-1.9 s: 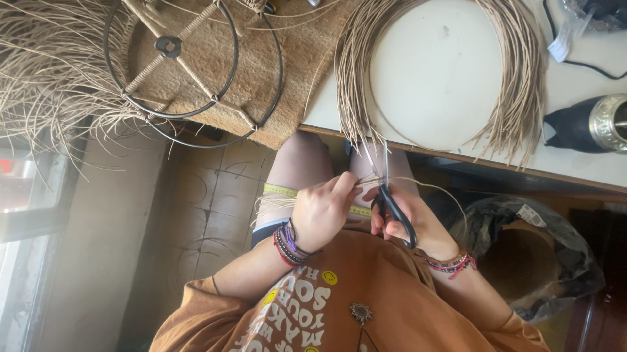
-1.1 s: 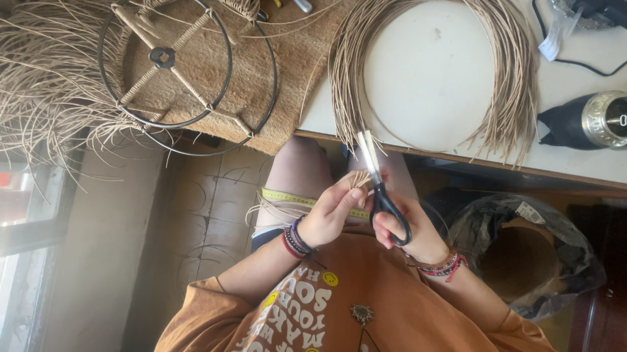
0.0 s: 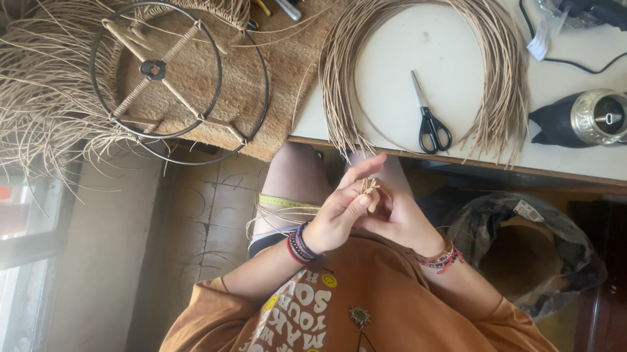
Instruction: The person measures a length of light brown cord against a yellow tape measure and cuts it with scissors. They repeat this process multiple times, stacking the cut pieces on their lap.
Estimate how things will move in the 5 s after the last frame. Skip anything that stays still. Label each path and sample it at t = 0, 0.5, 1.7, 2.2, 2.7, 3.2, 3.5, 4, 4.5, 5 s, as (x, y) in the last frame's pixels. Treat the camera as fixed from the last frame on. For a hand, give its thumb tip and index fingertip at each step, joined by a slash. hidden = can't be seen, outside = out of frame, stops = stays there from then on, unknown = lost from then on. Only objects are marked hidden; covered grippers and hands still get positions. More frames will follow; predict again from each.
yellow tape measure: (294, 205) (294, 205) (294, 205) (335, 233) (353, 235) (360, 234) (363, 235) (362, 235) (366, 197) (358, 191)
bundle of cut light brown cords: (364, 191) (427, 140) hidden hidden hidden hidden hidden hidden hidden hidden
light brown cord strands: hidden hidden hidden (359, 200) (380, 220) (390, 201) (370, 197) (351, 192) (385, 167) (356, 183)
left hand: (366, 196)/(374, 212) (317, 219)/(326, 195) (352, 118)/(362, 78) (289, 230)/(286, 226) (332, 241)/(331, 238) (341, 238)/(343, 232) (351, 242)/(351, 232) (357, 241)/(351, 231) (350, 187)/(357, 178) (359, 185)/(360, 184)
right hand: (349, 218)/(356, 198) (512, 165)/(504, 161) (456, 149)/(467, 126) (377, 207)/(370, 202) (398, 210)/(396, 213) (400, 209)/(394, 210) (382, 208)/(374, 207) (367, 203)/(357, 210) (398, 184)/(391, 184) (369, 192)/(363, 196)

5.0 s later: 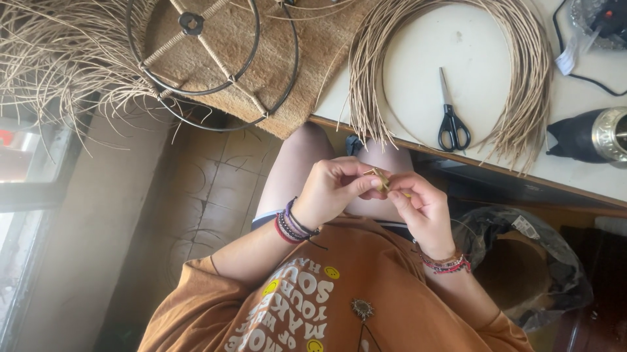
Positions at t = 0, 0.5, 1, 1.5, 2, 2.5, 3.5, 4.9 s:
yellow tape measure: (385, 185) (384, 180) (361, 174) (372, 211) (355, 197) (358, 205) (382, 195) (450, 209)
light brown cord strands: (380, 178) (380, 180) (359, 174) (374, 210) (355, 198) (367, 206) (379, 206) (426, 216)
left hand: (385, 180)/(385, 180) (376, 168)/(377, 169) (306, 129)/(307, 132) (378, 203)/(365, 198) (303, 180)/(295, 180) (376, 212)/(366, 204) (357, 194)/(362, 177) (406, 207)/(398, 211)
right hand: (391, 189)/(384, 192) (394, 192)/(389, 190) (418, 217)/(411, 220) (378, 208)/(372, 211) (420, 215)/(415, 219) (377, 209)/(373, 209) (428, 215)/(424, 219) (468, 230)/(461, 229)

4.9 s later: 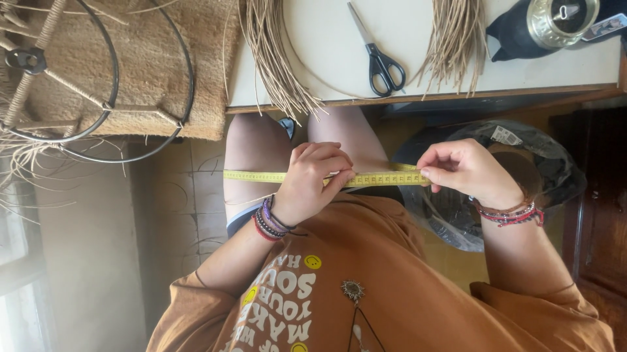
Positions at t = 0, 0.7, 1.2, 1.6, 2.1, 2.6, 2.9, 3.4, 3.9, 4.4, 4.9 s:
black-handled scissors: (374, 52) (374, 52) (374, 52) (374, 52) (374, 52) (376, 65) (381, 169) (324, 175) (318, 182) (368, 62) (341, 49)
yellow tape measure: (364, 179) (378, 175) (384, 169) (363, 171) (230, 206) stops
light brown cord strands: (377, 174) (381, 173) (389, 170) (394, 174) (361, 161) (331, 147) (308, 137) (319, 155) (312, 169) (312, 170) (321, 150)
left hand: (352, 172)/(346, 178) (353, 169)/(347, 176) (374, 177)/(371, 162) (369, 176)/(366, 169) (356, 163)/(354, 171) (316, 153)/(327, 166) (293, 147)/(306, 160) (311, 161)/(319, 179) (309, 175)/(312, 196) (311, 170)/(310, 192) (292, 159)/(297, 177)
right hand: (424, 173)/(417, 175) (427, 177)/(421, 176) (425, 175)/(419, 170) (419, 179)/(413, 175) (377, 143)/(366, 136) (386, 93)/(399, 75) (377, 201)/(367, 172) (327, 204)/(334, 186) (331, 211)/(339, 202) (376, 95)/(384, 62) (344, 149)/(338, 168)

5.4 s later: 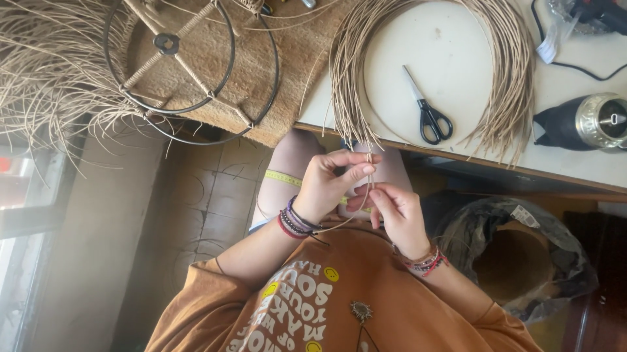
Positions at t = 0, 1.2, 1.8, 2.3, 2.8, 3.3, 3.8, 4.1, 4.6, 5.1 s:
black-handled scissors: (424, 107) (424, 107) (424, 107) (424, 107) (424, 107) (424, 107) (424, 107) (424, 107) (427, 112) (412, 204)
light brown cord strands: (370, 181) (377, 182) (402, 208) (362, 195) (378, 198) (361, 203) (373, 207) (379, 193) (353, 172) (348, 161)
left hand: (377, 170)/(379, 164) (380, 166)/(376, 168) (395, 200)/(398, 161) (294, 186)/(283, 188) (354, 205)/(352, 199) (321, 205)/(309, 175) (343, 210)/(342, 215) (376, 199)/(373, 198) (341, 174)/(334, 190) (339, 163)/(341, 177)
right hand: (372, 189)/(357, 193) (383, 195)/(378, 210) (412, 212)/(410, 223) (447, 211)/(437, 213) (399, 202)/(390, 204) (398, 202)/(390, 203) (397, 200)/(399, 210) (385, 195)/(384, 200) (429, 137)/(440, 118) (413, 232)/(405, 202)

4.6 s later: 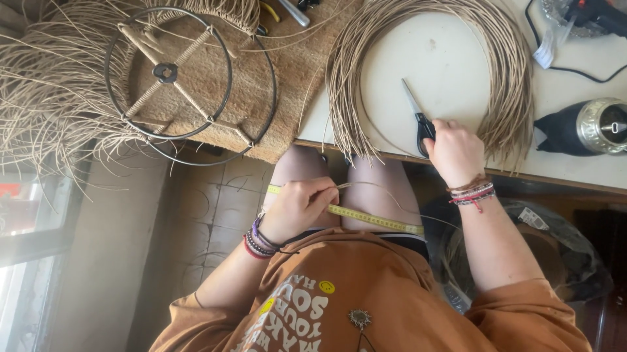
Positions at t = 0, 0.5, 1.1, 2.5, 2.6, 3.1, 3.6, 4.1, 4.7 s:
black-handled scissors: (421, 120) (407, 217) (374, 208) (424, 111) stops
light brown cord strands: (348, 185) (342, 175) (361, 201) (352, 181) (339, 161) (360, 166) (367, 169) (364, 194) (364, 205)
left hand: (337, 188)/(330, 204) (333, 178)/(337, 191) (353, 202)/(351, 215) (343, 188)/(351, 197) (337, 165)/(349, 168) (362, 167)/(377, 167) (371, 172)/(382, 171) (313, 152)/(284, 123) (295, 210)/(311, 202)
right hand: (425, 144)/(436, 125) (411, 242)/(402, 213) (369, 242)/(369, 223) (393, 183)/(383, 190) (389, 183)/(379, 184) (365, 186)/(353, 191) (365, 182)/(354, 178) (397, 212)/(391, 215) (428, 224)/(428, 229)

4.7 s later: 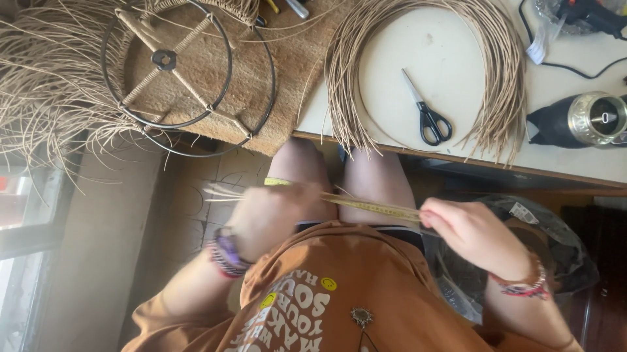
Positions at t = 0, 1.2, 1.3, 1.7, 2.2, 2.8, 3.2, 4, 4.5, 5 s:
black-handled scissors: (423, 108) (423, 108) (423, 108) (423, 108) (423, 108) (421, 121) (404, 218) (385, 208) (420, 126) (418, 117)
light brown cord strands: (362, 200) (355, 207) (370, 203) (359, 204) (371, 191) (355, 175) (347, 165) (374, 211) (370, 198) (360, 182)
left hand: (293, 205)/(310, 197) (339, 228)/(340, 183) (366, 228)/(364, 187) (328, 208)/(317, 210) (365, 194)/(360, 200) (342, 180)/(342, 193) (337, 172)/(339, 182) (369, 213)/(370, 224) (364, 204)/(366, 210) (355, 188)/(357, 197)
right hand: (426, 219)/(426, 224) (396, 207)/(389, 207) (384, 206)/(379, 206) (399, 204)/(392, 207) (394, 175)/(387, 174) (431, 140)/(443, 125) (406, 253)/(396, 227) (386, 237)/(380, 228) (418, 155)/(429, 127) (391, 187)/(380, 201)

